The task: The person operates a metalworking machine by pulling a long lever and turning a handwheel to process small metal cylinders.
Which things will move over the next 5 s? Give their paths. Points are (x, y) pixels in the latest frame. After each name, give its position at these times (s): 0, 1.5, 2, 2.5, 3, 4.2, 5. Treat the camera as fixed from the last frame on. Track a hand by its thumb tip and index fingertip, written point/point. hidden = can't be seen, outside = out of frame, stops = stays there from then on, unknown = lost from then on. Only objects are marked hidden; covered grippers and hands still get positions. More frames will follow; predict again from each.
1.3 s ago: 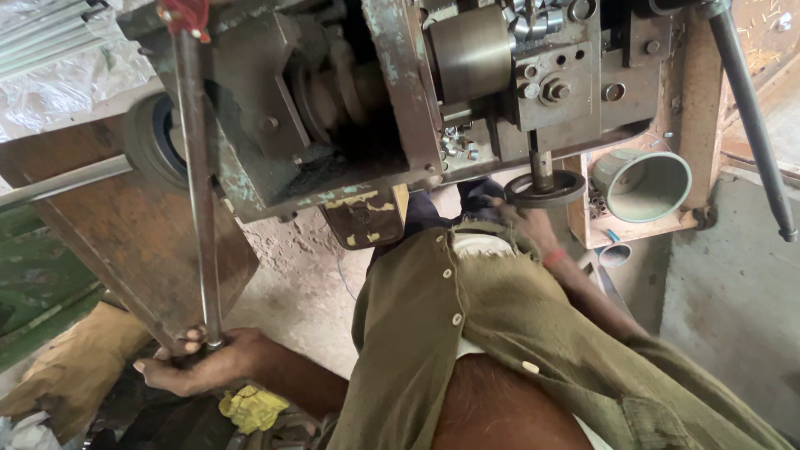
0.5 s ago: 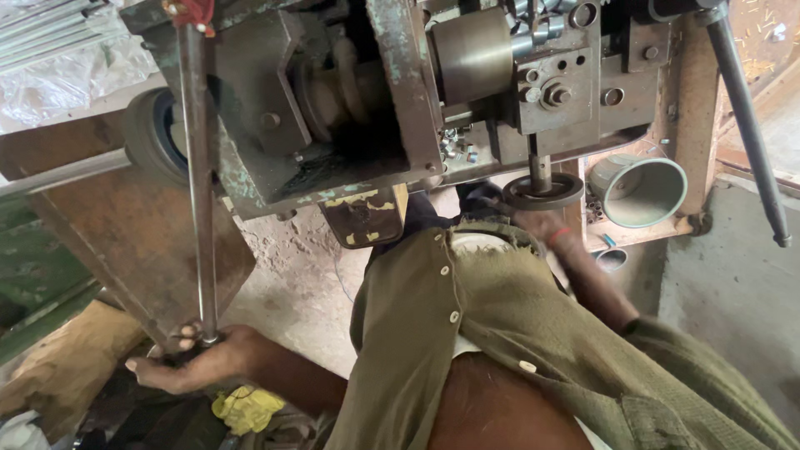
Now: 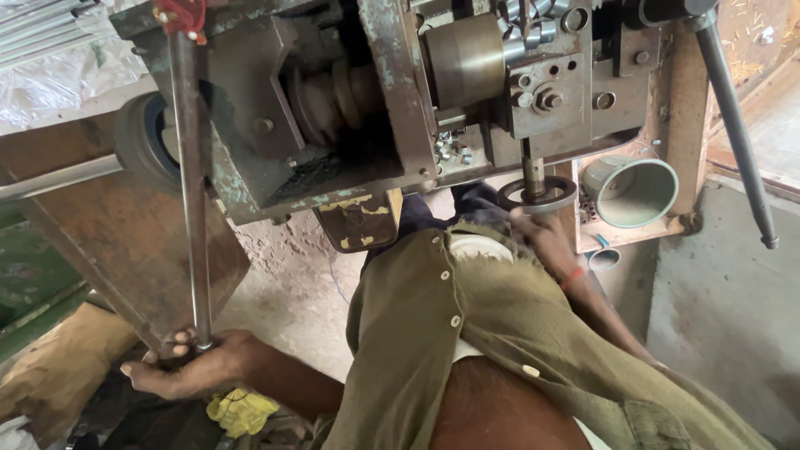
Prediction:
left hand: (128, 373)/(161, 358) (149, 373)/(172, 358) (125, 373)/(158, 360) stops
right hand: (518, 211)/(515, 206) (541, 201)/(527, 199) (540, 195)/(541, 188) (599, 186)/(558, 185) (573, 195)/(540, 208) (555, 210)/(550, 194) (598, 184)/(557, 191)

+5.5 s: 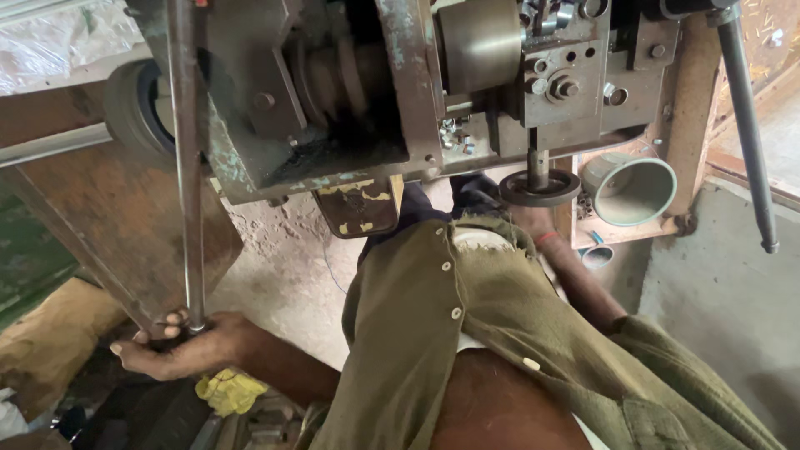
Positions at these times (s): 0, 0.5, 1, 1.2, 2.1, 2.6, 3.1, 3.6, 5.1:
left hand: (123, 357)/(147, 337) (153, 355)/(145, 340) (112, 358)/(148, 345) (110, 356)/(145, 343) (113, 354)/(146, 340) (129, 360)/(147, 341) (115, 353)/(147, 341) (113, 355)/(142, 340) (134, 357)/(130, 342)
right hand: (502, 193)/(503, 184) (530, 194)/(522, 187) (548, 193)/(545, 180) (521, 199)/(517, 199) (507, 198)/(503, 199) (509, 200)/(502, 195) (548, 205)/(535, 197) (590, 178)/(555, 179) (510, 197)/(499, 186)

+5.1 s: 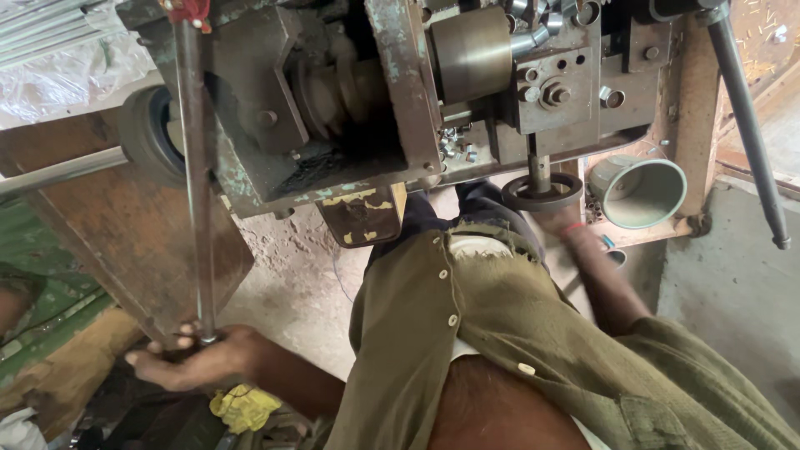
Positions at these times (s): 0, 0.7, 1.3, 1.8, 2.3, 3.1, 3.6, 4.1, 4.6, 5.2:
left hand: (149, 366)/(145, 351) (125, 361)/(159, 350) (129, 366)/(162, 351) (132, 362)/(158, 349) (133, 368)/(159, 347) (129, 367)/(161, 352) (135, 366)/(161, 349) (150, 373)/(167, 349) (136, 369)/(165, 352) (127, 367)/(162, 356)
right hand: (515, 204)/(504, 193) (586, 186)/(556, 183) (587, 186)/(559, 209) (541, 226)/(529, 230) (505, 210)/(499, 198) (599, 176)/(558, 185) (505, 196)/(503, 195) (536, 199)/(524, 194) (565, 196)/(559, 184) (600, 180)/(559, 180)

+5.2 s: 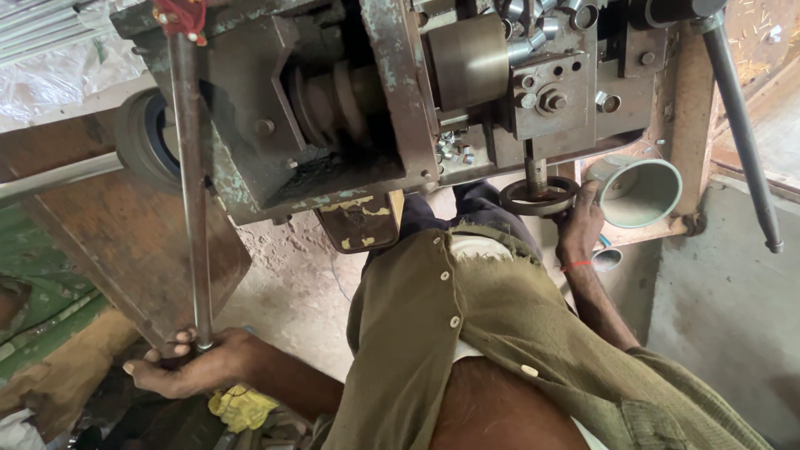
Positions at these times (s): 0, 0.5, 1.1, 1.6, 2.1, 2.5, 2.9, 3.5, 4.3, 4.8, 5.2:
left hand: (126, 370)/(161, 359) (131, 370)/(156, 354) (141, 367)/(163, 356) (128, 368)/(162, 359) (127, 371)/(160, 359) (129, 371)/(157, 356) (131, 374)/(158, 355) (146, 367)/(166, 353) (124, 366)/(158, 356) stops
right hand: (598, 182)/(557, 181) (530, 210)/(542, 199) (516, 202)/(519, 188) (565, 207)/(554, 197) (592, 183)/(556, 182) (599, 178)/(560, 193) (500, 201)/(505, 193) (532, 208)/(526, 195) (589, 186)/(556, 185) (587, 183)/(552, 198) (559, 198)/(551, 202)

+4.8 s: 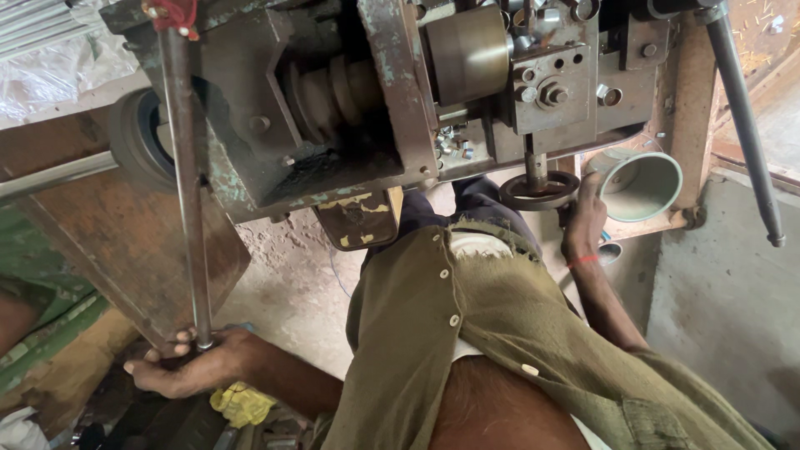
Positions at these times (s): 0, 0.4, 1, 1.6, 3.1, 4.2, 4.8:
right hand: (591, 180)/(554, 195) (562, 194)/(553, 198) (509, 208)/(501, 203) (580, 189)/(548, 200) (535, 202)/(529, 192) (600, 178)/(559, 185) (552, 197)/(544, 197)

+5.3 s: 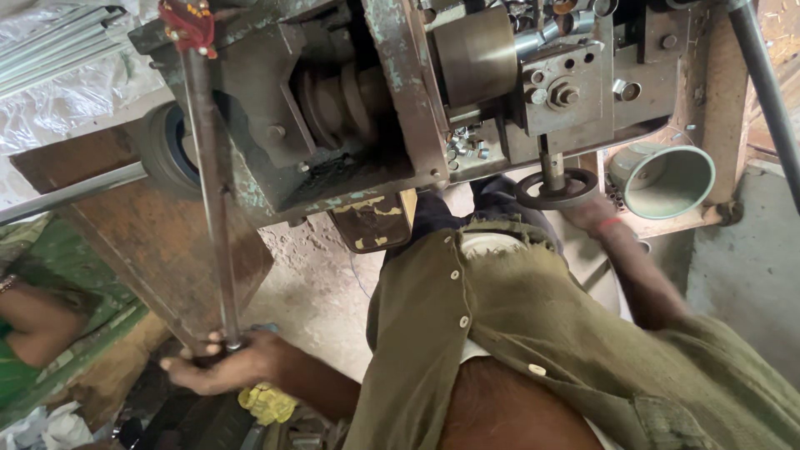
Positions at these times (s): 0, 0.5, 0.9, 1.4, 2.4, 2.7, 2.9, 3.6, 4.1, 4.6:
left hand: (167, 366)/(189, 357) (155, 369)/(185, 357) (154, 370)/(185, 359) (158, 372)/(179, 359) (159, 372)/(183, 360) (149, 374)/(177, 361) (153, 371)/(178, 359) stops
right hand: (546, 200)/(539, 193) (531, 201)/(530, 198) (613, 179)/(572, 182) (618, 178)/(585, 208) (529, 208)/(525, 193) (557, 198)/(552, 186) (528, 210)/(527, 213) (604, 179)/(571, 193) (571, 207)/(561, 213) (542, 202)/(527, 191)

